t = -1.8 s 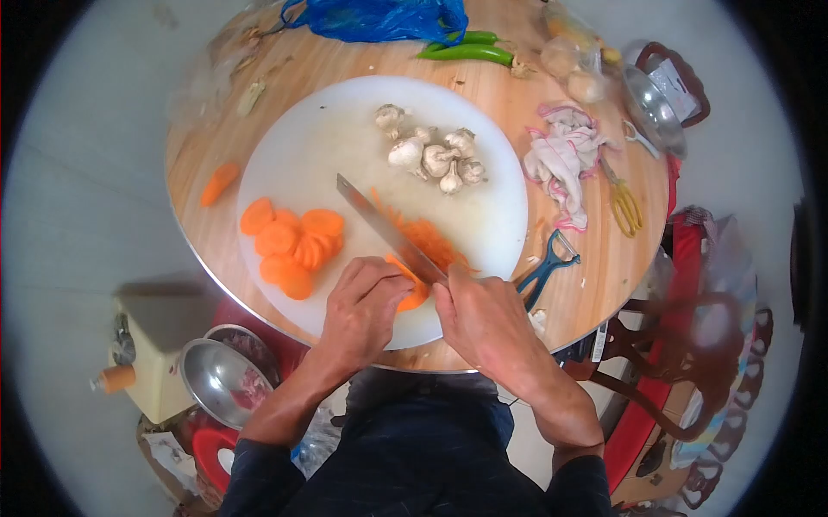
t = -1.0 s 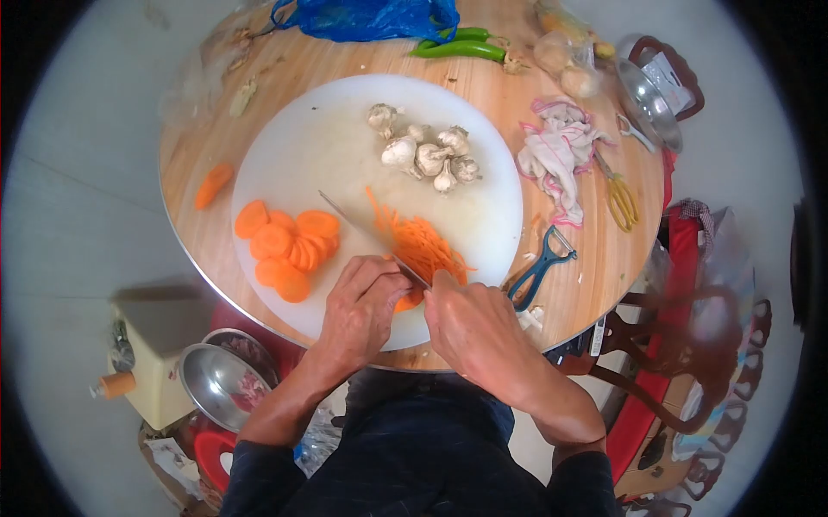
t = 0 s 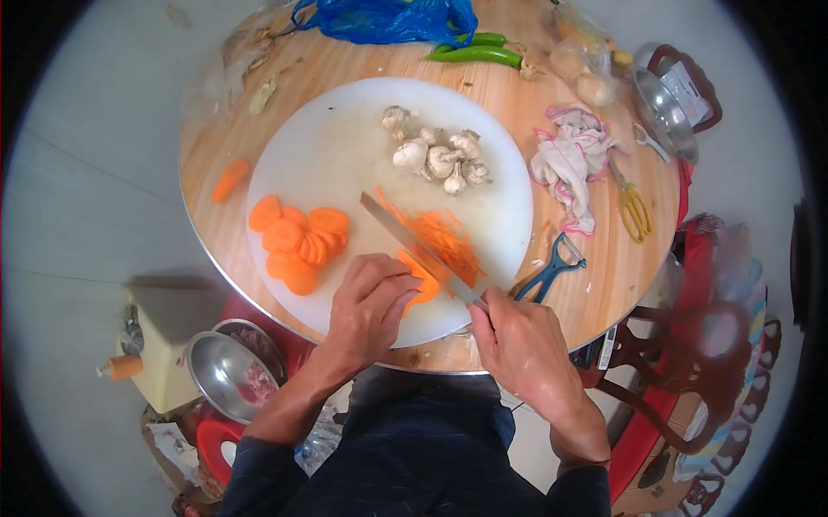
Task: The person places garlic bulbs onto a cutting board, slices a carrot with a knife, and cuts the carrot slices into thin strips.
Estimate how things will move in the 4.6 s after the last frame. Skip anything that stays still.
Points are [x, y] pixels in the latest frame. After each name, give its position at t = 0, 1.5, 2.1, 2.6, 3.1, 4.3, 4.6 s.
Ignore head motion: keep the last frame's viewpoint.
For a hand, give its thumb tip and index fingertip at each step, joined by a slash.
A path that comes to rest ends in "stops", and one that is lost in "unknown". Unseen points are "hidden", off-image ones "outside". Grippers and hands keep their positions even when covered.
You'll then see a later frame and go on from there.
steel kitchen cleaver: [417, 247] [402, 250] [398, 227] [412, 260] [402, 245] [391, 249] [399, 233]
right hand: [477, 312]/[491, 316] [468, 319]/[480, 320] [452, 290]/[462, 292] [471, 330]/[482, 332] [464, 315]/[477, 318] [447, 318]/[461, 322] [450, 302]/[464, 307]

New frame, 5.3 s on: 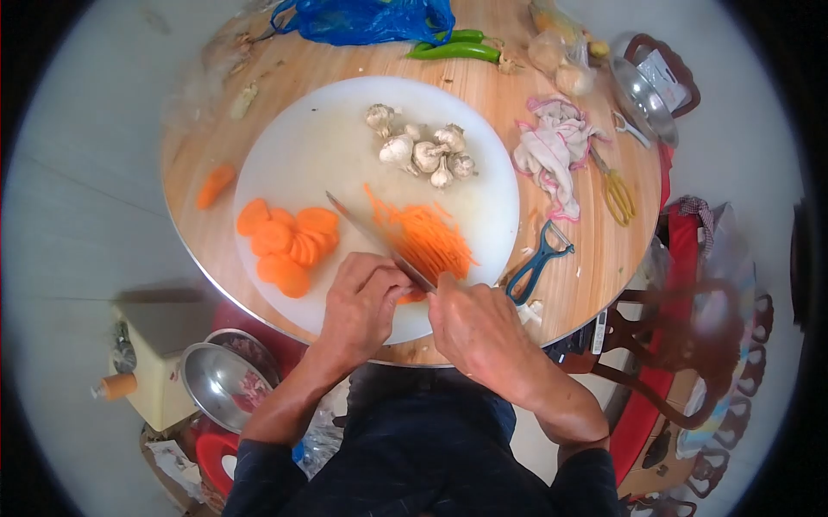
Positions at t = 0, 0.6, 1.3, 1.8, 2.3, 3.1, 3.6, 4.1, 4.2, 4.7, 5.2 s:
steel kitchen cleaver: [380, 242] [414, 241] [414, 229] [424, 226] [408, 250] [404, 253] [413, 239] [408, 262] [411, 265] [402, 242] [392, 251]
left hand: [403, 292]/[400, 283] [435, 298]/[409, 255] [429, 295]/[415, 258] [430, 300]/[420, 263] [399, 327]/[380, 279] [414, 315]/[415, 290] [411, 304]/[417, 287] stops
right hand: [440, 307]/[449, 303] [467, 294]/[481, 301] [454, 284]/[469, 290] [473, 283]/[487, 290] [468, 299]/[482, 302] [469, 307]/[481, 308] [471, 303]/[486, 306] [474, 325]/[487, 326] [477, 328]/[489, 328] [461, 306]/[476, 308] [457, 318]/[467, 317]

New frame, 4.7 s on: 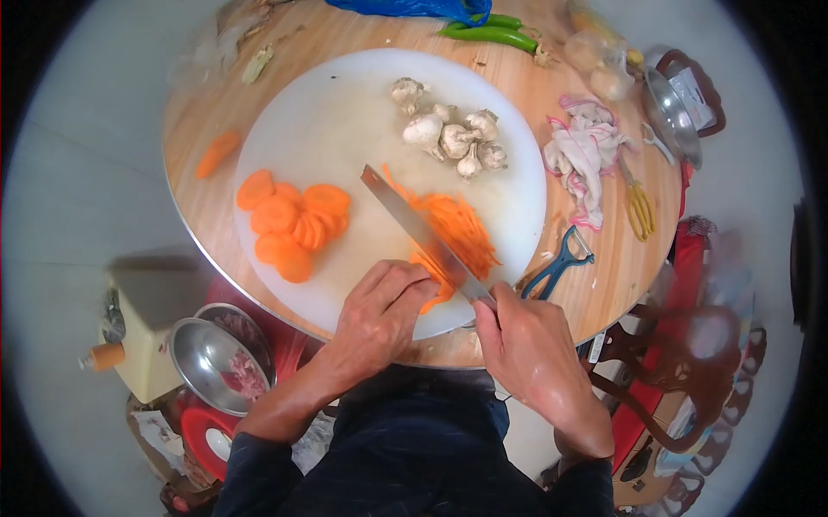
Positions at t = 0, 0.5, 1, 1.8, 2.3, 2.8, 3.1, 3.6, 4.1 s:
steel kitchen cleaver: [422, 234] [409, 242] [422, 261] [420, 264] [413, 260] [411, 246] [419, 268] [418, 246] [409, 261]
small stack of carrot slices: [431, 287] [435, 294] [433, 294] [430, 299] [427, 301] [426, 298] [426, 298] stops
right hand: [480, 313]/[496, 316] [472, 323]/[484, 323] [484, 337]/[500, 341] [487, 343]/[497, 342] [480, 333]/[491, 336] [471, 318]/[482, 318] [486, 344]/[500, 346] [473, 317]/[485, 319] [469, 333]/[483, 336]

